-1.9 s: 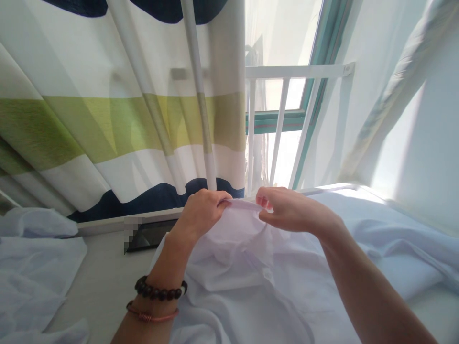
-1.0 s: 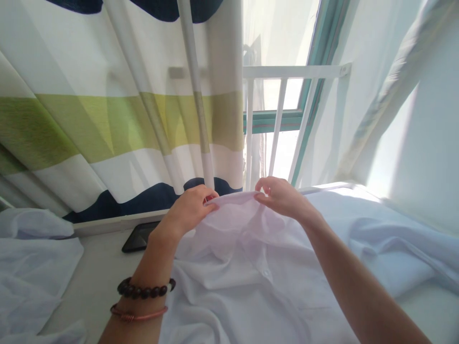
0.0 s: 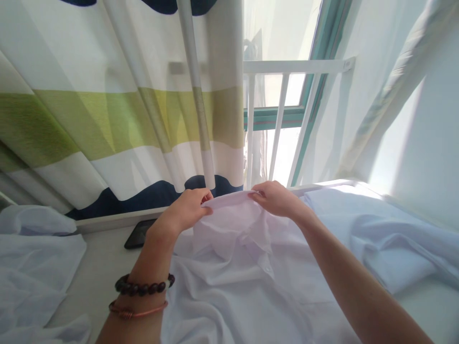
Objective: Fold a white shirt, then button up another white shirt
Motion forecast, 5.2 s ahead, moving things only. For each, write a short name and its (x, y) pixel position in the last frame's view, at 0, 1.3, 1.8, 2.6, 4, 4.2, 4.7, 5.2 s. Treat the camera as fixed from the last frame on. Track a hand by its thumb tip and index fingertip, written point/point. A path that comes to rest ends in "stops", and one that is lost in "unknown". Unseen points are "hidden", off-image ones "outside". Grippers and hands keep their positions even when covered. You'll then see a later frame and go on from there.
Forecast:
white collared button-up shirt: (251, 273) (252, 260) (253, 260) (252, 262) (255, 270) (254, 265) (247, 271) (248, 276)
left hand: (212, 209)/(214, 208) (210, 180)/(208, 181) stops
right hand: (252, 194)/(255, 206) (263, 172)/(260, 180) (266, 185)/(260, 183) (259, 197)/(254, 190) (259, 179)/(266, 192) (260, 172)/(265, 185) (251, 192)/(253, 186) (238, 236)/(248, 242)

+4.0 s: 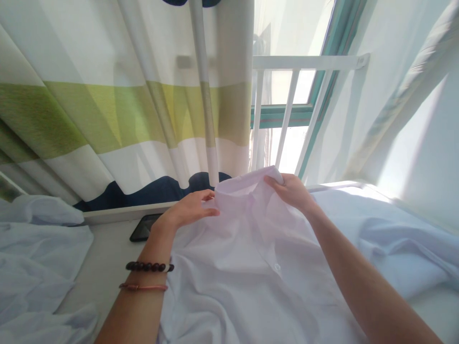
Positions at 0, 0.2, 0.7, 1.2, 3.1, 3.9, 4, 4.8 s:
white collared button-up shirt: (258, 268) (258, 262) (250, 268) (251, 273) stops
right hand: (265, 177)/(272, 191) (266, 170)/(271, 184) (256, 190)/(258, 184) (242, 233)/(252, 240) (260, 281)/(271, 297) (272, 290)/(274, 304) (270, 291)/(273, 305) (270, 296)/(271, 308)

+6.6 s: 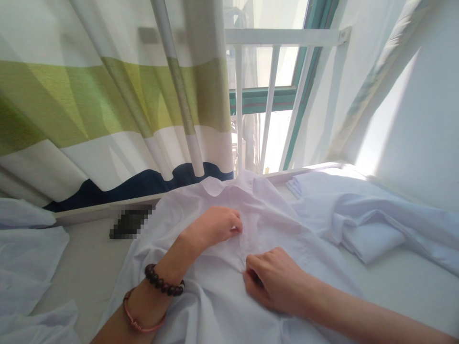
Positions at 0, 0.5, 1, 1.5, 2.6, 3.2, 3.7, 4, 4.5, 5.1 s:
white collared button-up shirt: (236, 265) (236, 265) (237, 265) (237, 265) (241, 266) (240, 270) (244, 263) (244, 244) (241, 250) (236, 253)
left hand: (237, 231)/(240, 236) (236, 230)/(237, 235) (238, 249)/(247, 244) (236, 241)/(240, 244) (246, 230)/(250, 212) (241, 230)/(247, 216) (196, 187)/(198, 189) (191, 169)/(191, 169) (230, 221)/(228, 204) (236, 213)/(236, 199)
right hand: (250, 275)/(257, 283) (249, 274)/(257, 283) (254, 266)/(262, 276) (251, 272)/(256, 282) (256, 271)/(264, 282) (257, 232)/(271, 247) (267, 179)/(267, 184) (261, 156)/(260, 156) (260, 243)/(255, 230) (256, 295)/(247, 248)

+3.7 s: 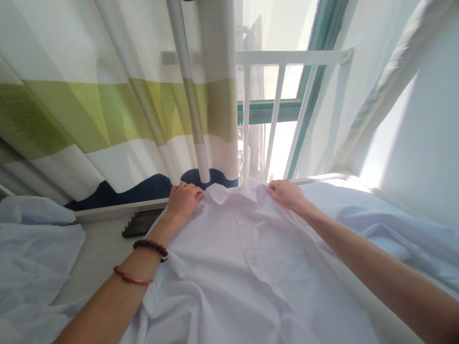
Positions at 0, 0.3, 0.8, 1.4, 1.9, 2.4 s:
white collared button-up shirt: (247, 269) (248, 250) (245, 256) (240, 259) (242, 266) (242, 268)
left hand: (205, 193)/(206, 194) (200, 176)/(200, 175) (235, 227)/(234, 210) (241, 219)/(241, 206) (238, 213)/(237, 201) (219, 228)/(220, 214)
right hand: (272, 188)/(271, 192) (267, 165)/(265, 165) (263, 250)/(259, 237) (258, 300)/(251, 255) (272, 305)/(264, 254) (275, 214)/(274, 199)

